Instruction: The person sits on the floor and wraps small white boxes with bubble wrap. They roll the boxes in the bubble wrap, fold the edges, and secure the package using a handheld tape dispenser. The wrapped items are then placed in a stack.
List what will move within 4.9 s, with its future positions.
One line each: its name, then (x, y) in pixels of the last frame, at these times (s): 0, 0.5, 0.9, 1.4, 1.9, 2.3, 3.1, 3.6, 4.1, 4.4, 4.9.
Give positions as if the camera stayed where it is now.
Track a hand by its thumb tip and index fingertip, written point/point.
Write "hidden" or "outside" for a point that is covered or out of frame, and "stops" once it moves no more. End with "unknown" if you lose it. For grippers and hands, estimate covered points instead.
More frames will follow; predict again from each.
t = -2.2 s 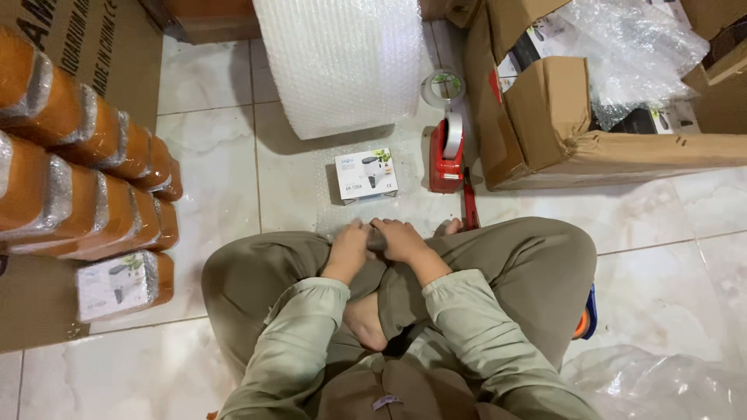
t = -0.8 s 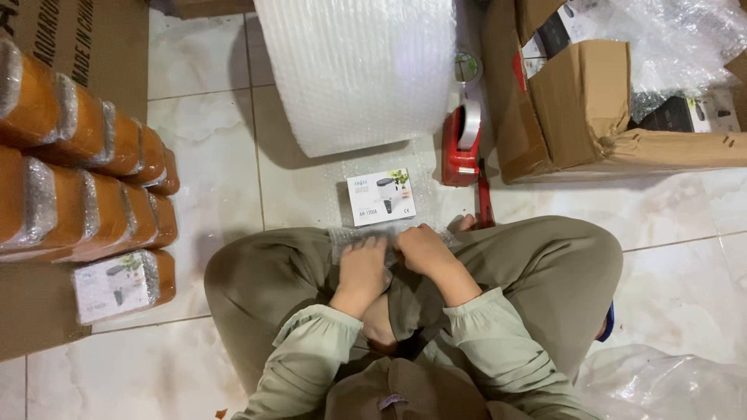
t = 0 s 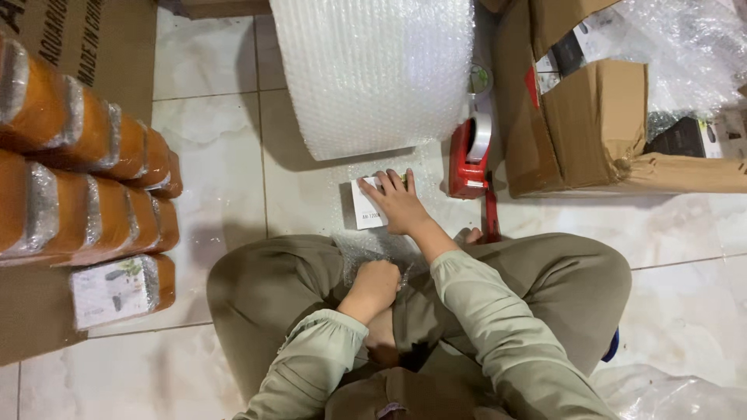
bubble wrap sheet: (378, 236) (376, 231) (376, 233) (376, 233) (380, 234) (388, 189) stops
left hand: (397, 283)/(385, 290) (396, 284)/(383, 287) (397, 286)/(383, 287) (397, 284)/(385, 284) (398, 275)/(390, 280) (369, 189)/(375, 191) (361, 167)/(366, 167) (366, 167)/(366, 170) (365, 169)/(366, 170) (363, 168)/(361, 164) (372, 168)/(383, 160)
right hand: (395, 222)/(360, 181) (394, 216)/(360, 174) (393, 217)/(361, 176) (394, 215)/(363, 178) (400, 231)/(375, 194) (410, 193)/(407, 190) (404, 166)/(403, 164) (419, 161)/(411, 158) (388, 227)/(369, 175) (392, 221)/(368, 173) (398, 226)/(377, 183)

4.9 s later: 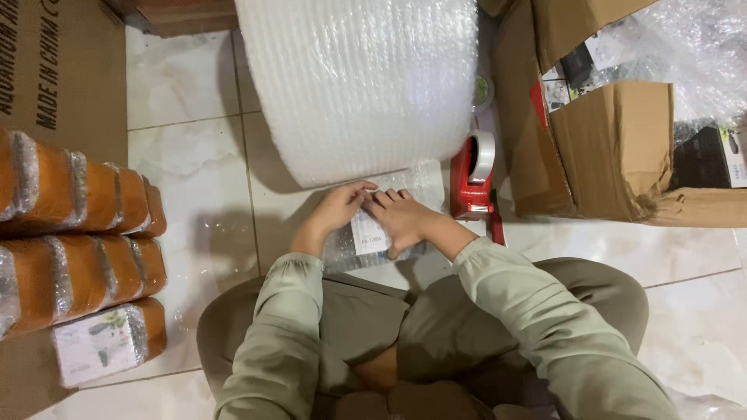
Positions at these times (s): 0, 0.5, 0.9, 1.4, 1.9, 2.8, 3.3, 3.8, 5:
small white product box: (383, 224) (396, 261) (395, 261) (397, 260) (396, 254) (396, 252) (393, 250) (386, 227) (387, 244)
large bubble wrap roll: (360, 87) (360, 87) (360, 87) (360, 87) (360, 87) (360, 87) (360, 87) (363, 99) (369, 109)
bubble wrap sheet: (383, 222) (391, 258) (390, 259) (391, 259) (392, 254) (394, 252) (396, 246) (390, 223) (390, 241)
left hand: (363, 200)/(375, 188) (376, 233)/(371, 208) (373, 235)/(368, 227) (370, 233)/(368, 230) (367, 234)/(367, 233) (387, 240)/(376, 238) (388, 234)/(377, 230) (374, 201)/(374, 178) (373, 213)/(373, 209)
right hand: (394, 260)/(369, 211) (400, 282)/(378, 235) (397, 280)/(376, 229) (397, 276)/(383, 231) (398, 266)/(386, 226) (390, 255)/(393, 213) (383, 260)/(385, 231) (363, 248)/(375, 211) (357, 243)/(378, 217)

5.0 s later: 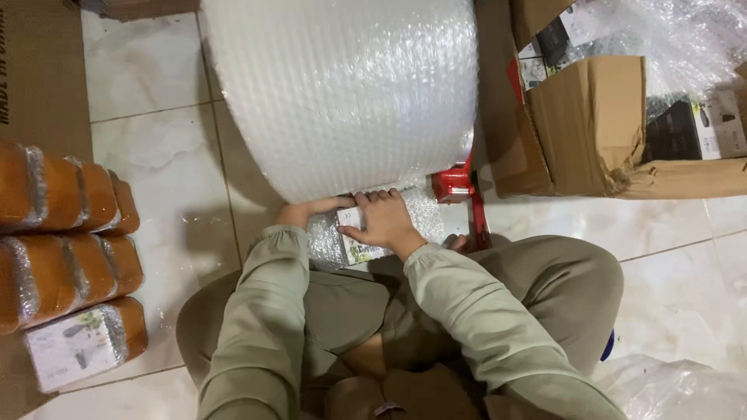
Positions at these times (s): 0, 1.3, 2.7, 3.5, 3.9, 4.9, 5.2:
small white product box: (371, 232) (365, 192) (374, 221) (379, 244) (378, 222) (369, 220) (370, 220)
large bubble wrap roll: (343, 93) (333, 46) (349, 64) (349, 68) (354, 86) stops
bubble wrap sheet: (373, 229) (367, 188) (370, 216) (381, 235) (380, 221) (373, 218) (374, 217)
left hand: (355, 202)/(355, 197) (329, 149)/(340, 135) (342, 164)/(353, 142) (358, 223)/(365, 213) (368, 187)/(360, 186) (345, 188)/(338, 177) (345, 193)/(337, 181)
right hand: (340, 233)/(360, 205) (319, 179)/(345, 180) (385, 239)/(362, 201) (383, 267)/(361, 225) (354, 232)/(355, 207) (342, 207)/(352, 195) (343, 203)/(351, 193)

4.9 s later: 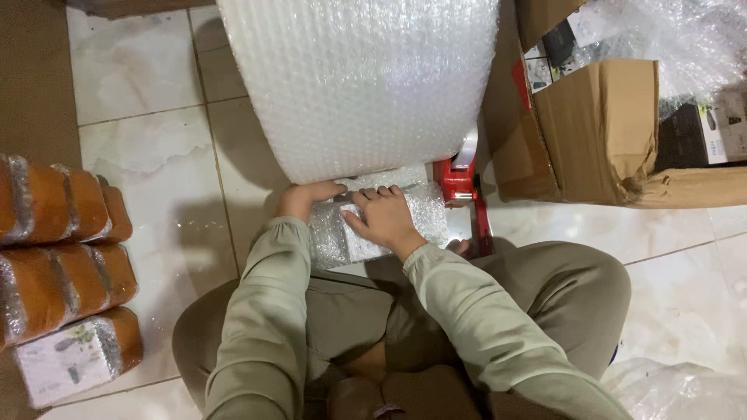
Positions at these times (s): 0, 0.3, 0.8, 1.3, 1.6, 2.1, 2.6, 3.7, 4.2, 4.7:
small white product box: (373, 229) (374, 228) (377, 243) stops
large bubble wrap roll: (360, 84) (357, 84) (354, 93) (354, 86) (354, 86) (362, 106) (349, 62) stops
bubble wrap sheet: (377, 225) (377, 224) (380, 238) (385, 236) (383, 241) (384, 242) (379, 237) (379, 229) (370, 224) (383, 220)
red utility knife: (481, 222) (481, 222) (481, 222) (481, 222) (481, 222) (481, 222) (481, 222) (492, 192) (369, 178) (455, 143)
left hand: (347, 193)/(339, 181) (347, 198)/(338, 185) (348, 201)/(338, 187) (364, 213)/(362, 207) (363, 218)/(366, 215) (365, 217)/(363, 209) (366, 211)/(360, 209) (354, 205)/(348, 180) (327, 196)/(330, 173) (326, 195)/(333, 173)
right hand: (346, 215)/(355, 202) (346, 211)/(353, 199) (348, 228)/(352, 213) (363, 225)/(365, 204) (358, 232)/(363, 217) (356, 229)/(364, 214) (359, 172)/(345, 138) (475, 207)/(487, 186) (345, 190)/(335, 193) (427, 163)/(429, 168)

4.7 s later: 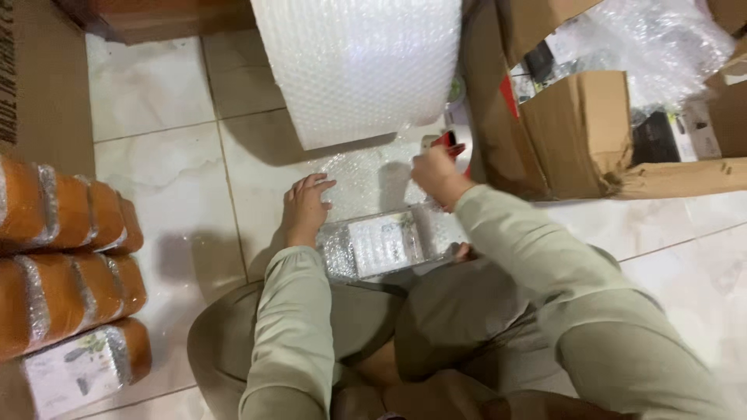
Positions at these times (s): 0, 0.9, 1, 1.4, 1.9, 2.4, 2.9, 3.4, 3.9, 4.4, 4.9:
small white product box: (384, 243) (384, 243) (384, 243) (384, 243) (382, 244) (377, 240) (378, 218) (378, 225) (382, 225) (383, 224) (371, 227)
red utility knife: (447, 152) (447, 182) (456, 192) (467, 205) (479, 219) stops
left hand: (328, 204)/(334, 183) (327, 208)/(332, 184) (326, 209)/(330, 185) (337, 198)/(345, 184) (363, 202)/(368, 192) (362, 210)/(373, 207) (370, 212)/(372, 212) (377, 243)/(380, 238) (371, 242)/(383, 239) (372, 240)/(382, 240) (368, 241)/(371, 248)
right hand: (422, 172)/(424, 177) (430, 193)/(436, 190) (434, 187)/(433, 183) (449, 201)/(460, 175) (368, 277)/(366, 220) (370, 236)/(373, 221) (374, 227)/(371, 223) (400, 236)/(392, 231) (457, 179)/(457, 184) (444, 207)/(444, 211) (374, 230)/(376, 236)

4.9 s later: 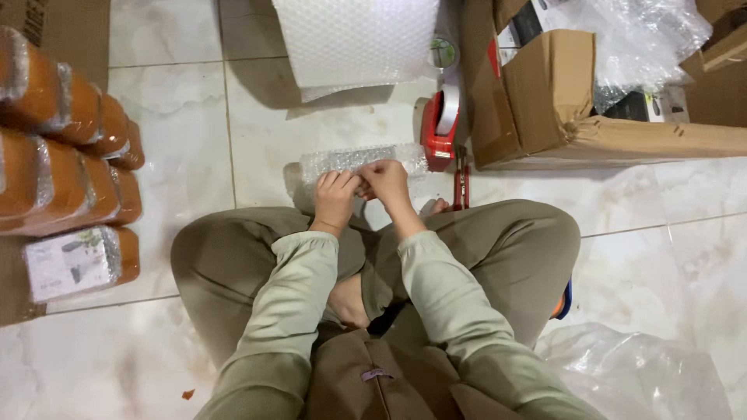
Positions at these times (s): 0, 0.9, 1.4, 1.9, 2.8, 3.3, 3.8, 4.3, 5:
small white product box: (360, 167) (362, 168) (351, 154) (355, 168) (360, 164) (363, 175) (367, 180) stops
bubble wrap sheet: (362, 166) (365, 166) (351, 152) (355, 164) (360, 160) (363, 171) (367, 180) stops
left hand: (355, 179)/(357, 186) (327, 169)/(321, 161) (337, 163)/(316, 144) (357, 169)/(346, 159) (360, 172)/(339, 154) (363, 168)/(357, 161) (361, 176)/(364, 178) (365, 185)/(371, 174) (364, 183)/(379, 182)
right hand: (361, 168)/(363, 174) (347, 196)/(337, 149) (360, 159)/(378, 124) (367, 162)/(370, 146) (373, 176)/(391, 142) (372, 158)/(379, 152) (378, 173)/(382, 171) (380, 174)/(382, 178) (445, 160)/(446, 161)

